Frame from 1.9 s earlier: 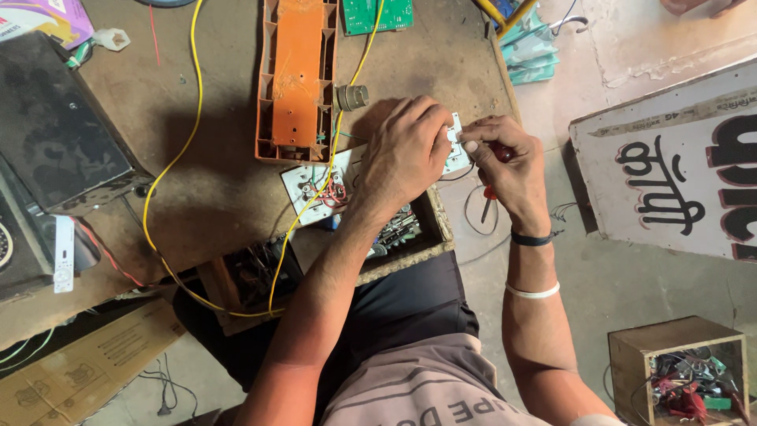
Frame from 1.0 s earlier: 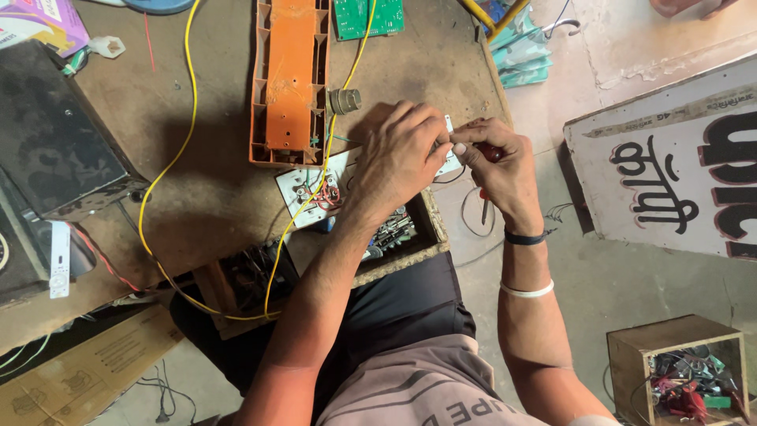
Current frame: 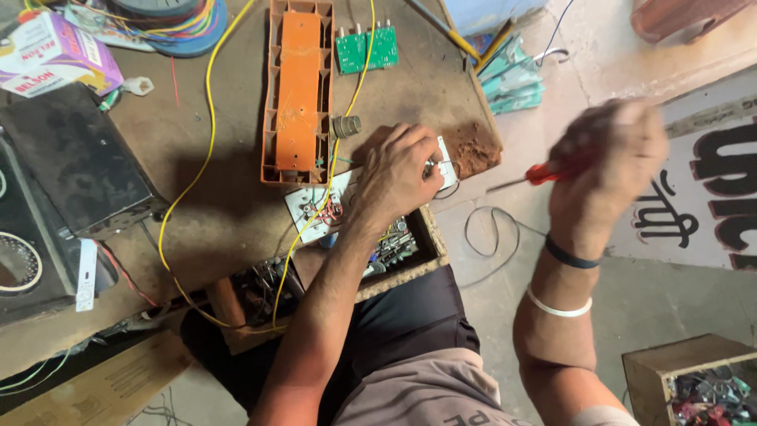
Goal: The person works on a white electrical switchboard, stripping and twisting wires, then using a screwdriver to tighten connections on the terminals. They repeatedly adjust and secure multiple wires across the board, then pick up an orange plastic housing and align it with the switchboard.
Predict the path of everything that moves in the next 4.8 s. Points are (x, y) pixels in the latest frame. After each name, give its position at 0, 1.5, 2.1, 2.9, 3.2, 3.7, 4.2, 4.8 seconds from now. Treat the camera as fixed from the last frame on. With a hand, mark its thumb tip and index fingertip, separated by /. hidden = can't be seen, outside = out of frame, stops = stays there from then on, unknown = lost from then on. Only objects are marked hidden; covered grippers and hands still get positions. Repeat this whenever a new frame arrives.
red-handled screwdriver: (546, 173) (519, 136) (495, 138) (461, 142) (442, 137) (457, 142) (477, 148) (478, 163)
white electrical switchboard: (352, 193) (350, 195) (344, 193) (330, 205) (334, 205) (338, 206) (340, 202) (345, 202)
left hand: (434, 169)/(432, 161) (428, 162)/(433, 156) (419, 161)/(427, 150) (429, 177)/(434, 151) (436, 173)/(432, 154) (433, 171)/(434, 157) (421, 168)/(428, 165) (427, 171)/(432, 166)
right hand: (619, 104)/(595, 136) (462, 152)/(460, 138) (446, 157)/(439, 147) (435, 166)/(432, 154) (435, 177)/(443, 151) (447, 169)/(474, 104) (464, 167)/(477, 120) (474, 175)/(487, 81)

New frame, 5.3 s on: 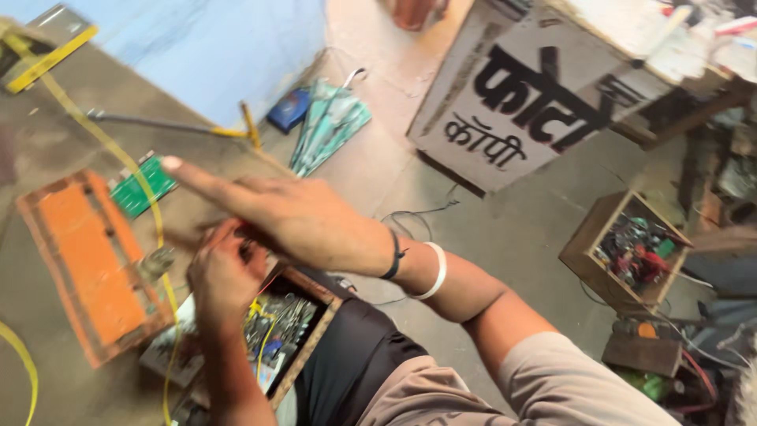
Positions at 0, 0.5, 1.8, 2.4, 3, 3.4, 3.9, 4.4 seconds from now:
red-handled screwdriver: (239, 221) (248, 220) (250, 205) (253, 217) (269, 208) (253, 211) (248, 210) (301, 167)
white electrical switchboard: (187, 337) (194, 337) (193, 329) (190, 327) (192, 322) (190, 325) (191, 328) (206, 298)
left hand: (255, 242)/(250, 234) (260, 244)/(250, 239) (262, 238)/(249, 223) (265, 238)/(249, 226) (266, 239)/(253, 225) (271, 237)/(254, 220) (267, 241)/(251, 225) (261, 233)/(253, 233)
right hand: (243, 230)/(180, 156) (244, 229)/(205, 156) (236, 228)/(238, 194) (256, 241)/(249, 212) (261, 233)/(249, 198) (251, 238)/(239, 195) (241, 241)/(249, 205) (287, 184)/(289, 167)

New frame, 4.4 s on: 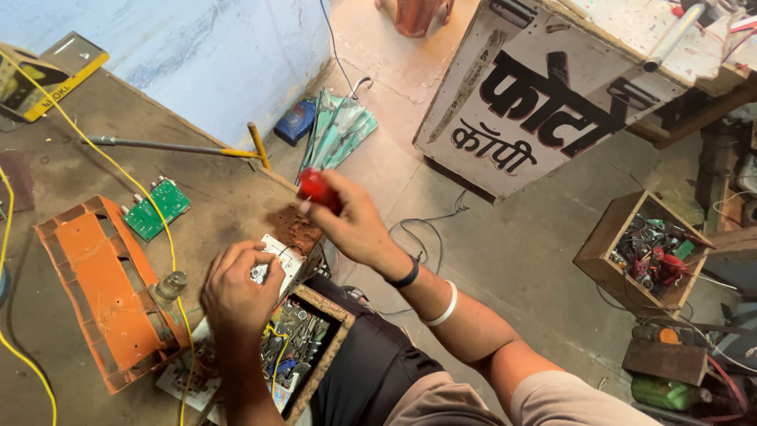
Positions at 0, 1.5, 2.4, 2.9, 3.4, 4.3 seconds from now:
red-handled screwdriver: (315, 192) (285, 226) (288, 232) (323, 314) outside (232, 396)
white electrical switchboard: (219, 329) (220, 324) (218, 337) (252, 299) stops
left hand: (274, 261)/(266, 261) (274, 259)/(265, 256) (282, 275)/(274, 271) (222, 389)/(207, 382) (231, 425)/(225, 420) (274, 366)/(265, 364)
right hand: (301, 211)/(302, 193) (275, 244)/(290, 230) (278, 257)/(295, 243) (330, 312)/(312, 310) outside/(272, 423) (275, 342)/(279, 334)

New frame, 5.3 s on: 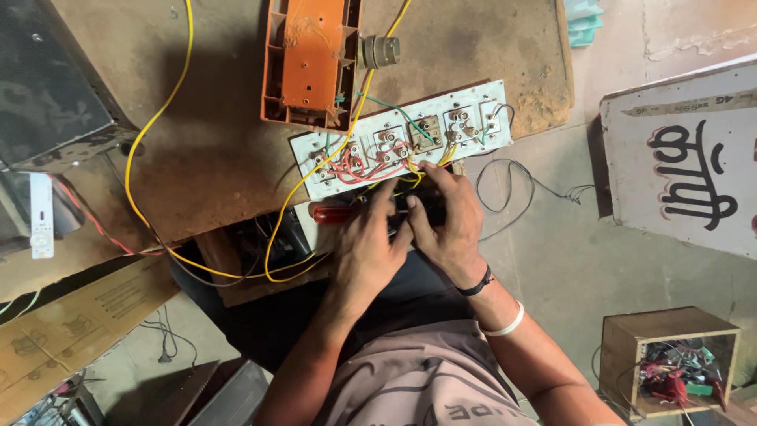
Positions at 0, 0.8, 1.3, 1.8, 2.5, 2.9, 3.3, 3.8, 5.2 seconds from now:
left hand: (408, 222)/(393, 176) (414, 195)/(416, 182) (411, 195)/(415, 179) (414, 194)/(417, 182) (419, 193)/(416, 190) (420, 191)/(418, 187) (422, 191)/(417, 193) (424, 191)/(419, 190) (426, 189)/(422, 188)
right hand: (415, 196)/(431, 165) (422, 201)/(419, 175) (419, 200)/(430, 168) (423, 198)/(463, 155) (428, 174)/(437, 161) (445, 167)/(463, 155) (455, 157)/(484, 145) (487, 147)/(514, 128) (466, 166)/(481, 162)

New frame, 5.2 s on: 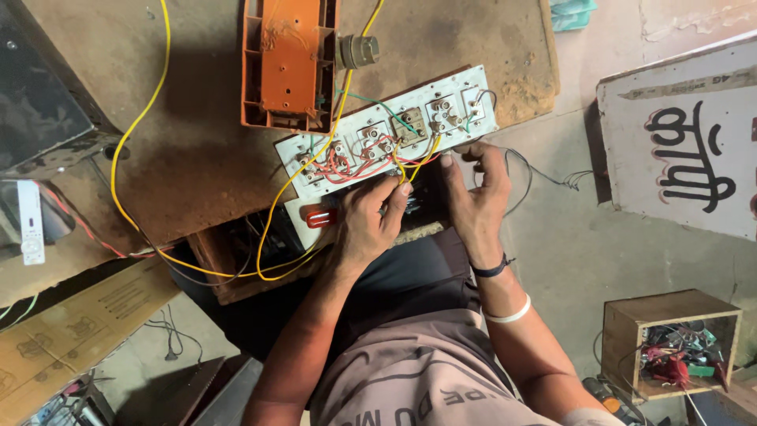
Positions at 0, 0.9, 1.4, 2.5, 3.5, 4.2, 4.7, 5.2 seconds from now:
left hand: (407, 185)/(405, 183) (404, 192)/(393, 156) (405, 191)/(395, 155) (405, 193)/(395, 158) (418, 207)/(412, 201) (424, 209)/(416, 203) (414, 201)/(410, 195) (406, 210)/(397, 205)
right hand: (449, 160)/(464, 154) (451, 175)/(488, 154) (449, 177)/(468, 155) (435, 180)/(459, 139) (421, 208)/(430, 207) (456, 176)/(494, 139) (495, 127)/(501, 108) (491, 144)/(505, 121)

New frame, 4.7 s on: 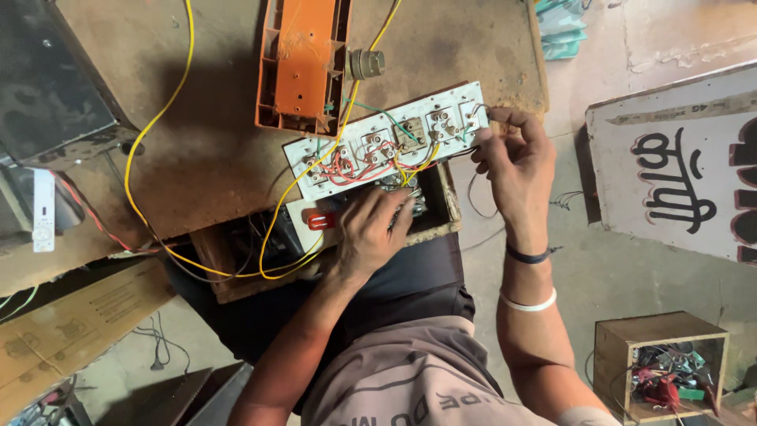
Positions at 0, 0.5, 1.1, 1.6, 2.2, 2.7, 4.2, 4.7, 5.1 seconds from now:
white electrical switchboard: (388, 141) (391, 147) (391, 147) (391, 147) (422, 206) (437, 198) (441, 209) (446, 238) (435, 275)
orange plastic housing: (303, 54) (303, 54) (322, 55) (315, 91) (351, 199) (357, 196) (351, 237) (436, 292) (570, 321)
long yellow wire: (282, 201) (282, 201) (282, 201) (282, 201) (282, 201) (387, 335) (268, 194) stops
left hand: (410, 199)/(406, 193) (402, 208)/(394, 203) (357, 97)/outside (316, 165)/(279, 63) (354, 281)/(339, 217) (383, 415)/(366, 387) (376, 286)/(365, 235) (458, 349)/(454, 322) (579, 394)/(547, 361)
right hand: (488, 132)/(493, 115) (484, 147)/(497, 126) (423, 216)/(424, 211) (405, 243)/(401, 222) (440, 239)/(396, 221) (462, 227)/(405, 215) (486, 223)/(434, 221) (480, 255)/(451, 246) (497, 307)/(469, 282)

